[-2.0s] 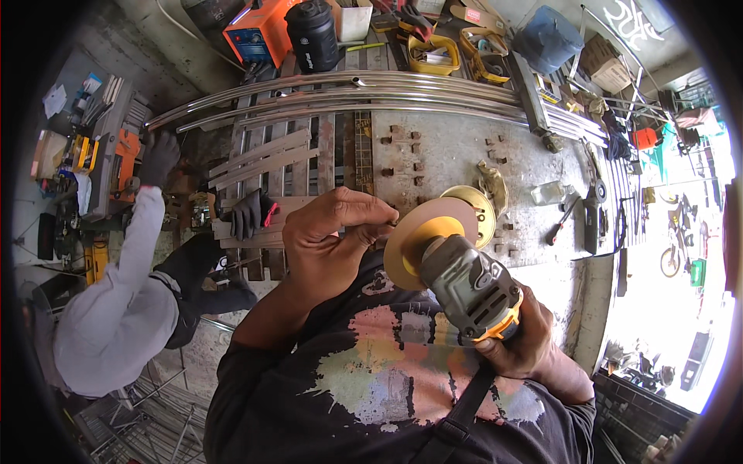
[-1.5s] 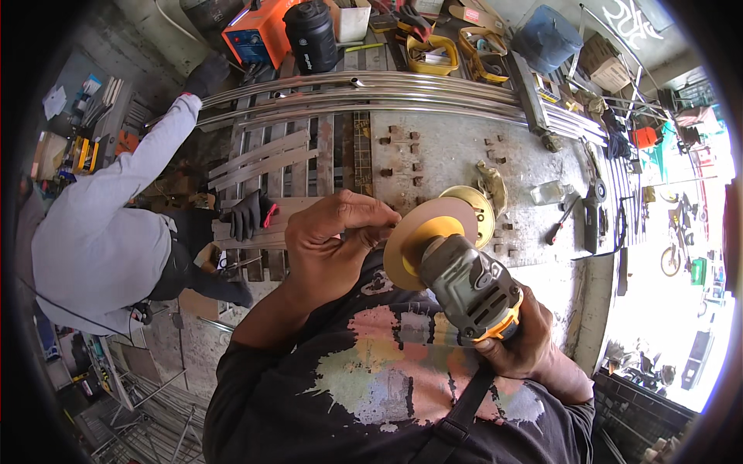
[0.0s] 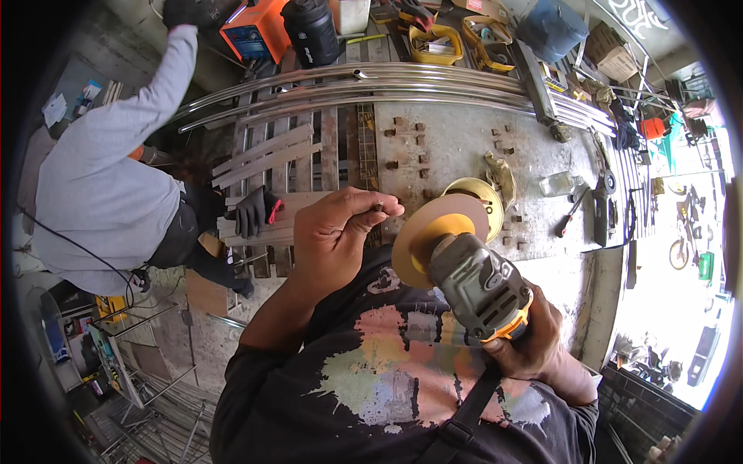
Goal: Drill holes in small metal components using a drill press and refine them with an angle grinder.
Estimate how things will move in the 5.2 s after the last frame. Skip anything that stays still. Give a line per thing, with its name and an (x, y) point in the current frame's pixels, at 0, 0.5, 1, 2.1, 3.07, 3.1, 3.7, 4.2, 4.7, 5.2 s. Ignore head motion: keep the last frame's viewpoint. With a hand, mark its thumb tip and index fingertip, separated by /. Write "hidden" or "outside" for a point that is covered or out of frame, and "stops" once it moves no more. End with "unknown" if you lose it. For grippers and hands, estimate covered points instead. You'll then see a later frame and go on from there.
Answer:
small drill bit: (380, 208) (390, 218) (392, 217) (392, 222) (385, 208) (386, 209) (390, 214) (391, 218) (391, 221) (387, 214)

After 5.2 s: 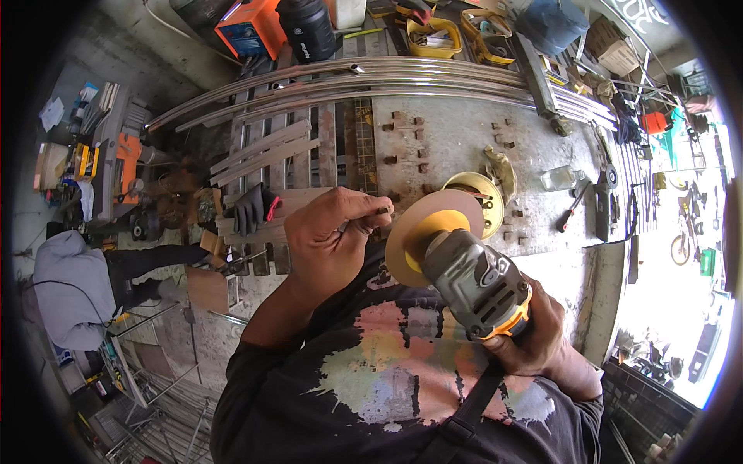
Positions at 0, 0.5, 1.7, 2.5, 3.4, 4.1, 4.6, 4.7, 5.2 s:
yellow and gray angle grinder: (474, 280) (467, 280) (470, 280) (476, 281) (470, 283) (470, 279) (497, 263) (512, 256) (543, 208)
small drill bit: (383, 211) (387, 213) (389, 218) (383, 209) (388, 214) (391, 213) (364, 197) (361, 194) (367, 217)
left hand: (369, 209)/(387, 199) (373, 211)/(391, 201) (369, 215)/(391, 204) (379, 209)/(383, 200) (370, 206)/(389, 198) (372, 206)/(387, 197) (367, 208)/(381, 210) (364, 207)/(381, 211) (363, 230)/(377, 229)
right hand: (479, 340)/(504, 267) (477, 342)/(503, 265) (476, 341)/(502, 265) (480, 342)/(508, 268) (478, 343)/(503, 268) (477, 339)/(503, 267) (496, 327)/(519, 261) (509, 323)/(527, 259) (567, 263)/(542, 228)

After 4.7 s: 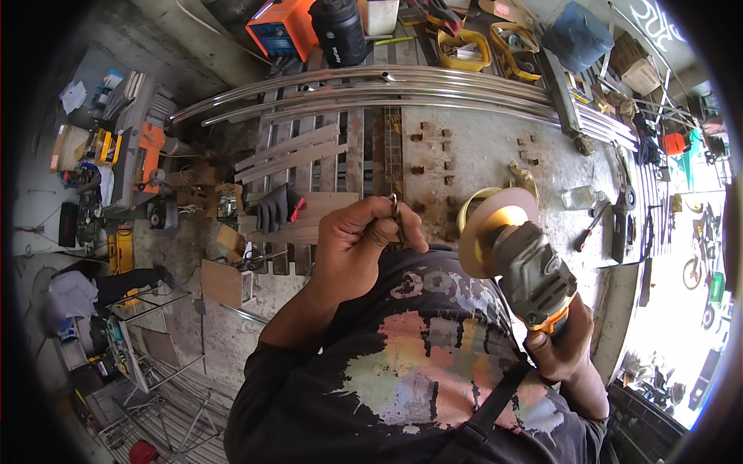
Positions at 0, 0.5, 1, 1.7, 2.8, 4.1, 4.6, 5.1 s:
yellow and gray angle grinder: (532, 274) (564, 228) (474, 216) (364, 249) (398, 182) hidden hidden hidden
small drill bit: (394, 205) (396, 226) (337, 319) hidden (173, 340) hidden (184, 229) (179, 234)
left hand: (396, 218)/(411, 223) (389, 240)/(403, 239) (342, 336)/(344, 327) (233, 388)/(231, 387) (174, 343)/(177, 345) (153, 246)/(154, 245) (182, 236)/(180, 234) (179, 241)/(180, 232)
right hand: (525, 339)/(545, 278) (583, 283)/(562, 248) (511, 277)/(484, 240) (379, 289)/(367, 255) (384, 203)/(410, 174) (187, 299)/(194, 301) (240, 265)/(244, 265) (219, 241)/(223, 233)

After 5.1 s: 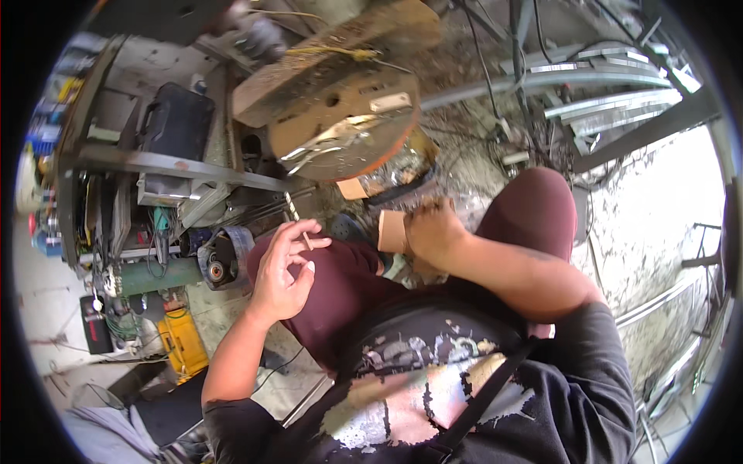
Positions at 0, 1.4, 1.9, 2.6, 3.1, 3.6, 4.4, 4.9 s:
small drill bit: (306, 239) (282, 62) (275, 67) (287, 64) (291, 73) stops
drill press chuck: (262, 39) (270, 41) (270, 40) (257, 55) (264, 45) (264, 45) (260, 47) (257, 43)
chuck key on yellow rope: (365, 56) hidden hidden hidden (373, 63) (338, 16) (301, 68) (300, 72)
left hand: (315, 257)/(311, 229) (295, 57)/(293, 55) (289, 51)/(271, 49) (301, 58)/(287, 47) (263, 82)/(253, 69) (222, 53)/(237, 21) (298, 86)/(258, 16) (256, 51)/(273, 12)
right hand: (416, 228)/(417, 208) (258, 20)/outside (260, 10)/outside (248, 33)/outside (391, 75)/(400, 59) (336, 26)/(340, 18) (322, 68)/(299, 46) (294, 101)/(301, 55)

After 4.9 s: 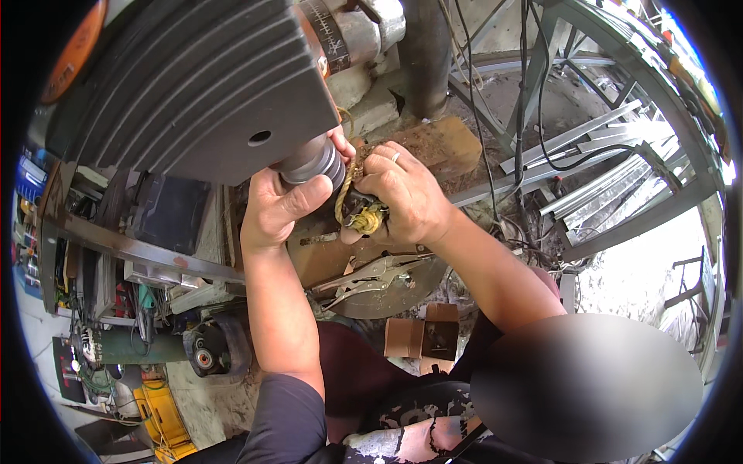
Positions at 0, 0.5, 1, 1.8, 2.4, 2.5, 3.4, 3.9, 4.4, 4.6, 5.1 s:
drill press chuck: (316, 166) (311, 160) (321, 161) (300, 140) (321, 165) stops
chuck key on yellow rope: (367, 217) (373, 189) (383, 185) (378, 152) (436, 88) (433, 79) hidden hidden hidden hidden hidden
wooden block: (424, 157) (424, 157) (424, 157) (424, 157) (424, 157) (424, 157) (364, 211) (368, 213) (399, 222) stops
locking pliers clamping a small metal piece: (369, 278) (369, 278) (369, 278) (369, 278) (369, 278) (369, 278) (379, 302) (342, 330) (333, 305) (343, 289) (342, 273)
left hand: (324, 186)/(332, 122) (349, 159)/(338, 131) (345, 157)/(337, 129) (338, 127)/(330, 126) (294, 202)/(275, 186) (312, 214)/(294, 199) (354, 315)/(344, 311) (337, 339)/(355, 325) (338, 293)/(344, 268) (347, 278)/(342, 235) (344, 260)/(339, 219)
right hand: (343, 237)/(362, 188) (341, 189)/(371, 175) (358, 186)/(376, 177) (354, 150)/(360, 162) (406, 98)/(404, 121) (406, 87)/(408, 108) (449, 212)/(432, 149) (441, 256)/(456, 179) (280, 54)/outside unknown

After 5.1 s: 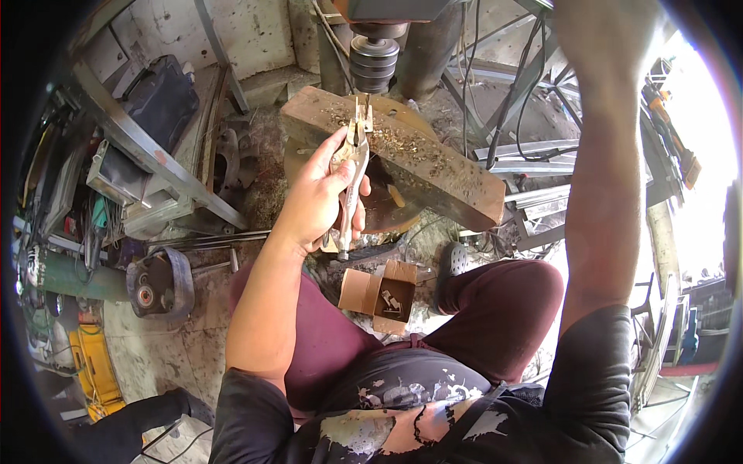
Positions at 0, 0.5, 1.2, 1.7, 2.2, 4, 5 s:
locking pliers clamping a small metal piece: (352, 172) (363, 164) (366, 162) (367, 162) hidden (361, 184) (360, 189)

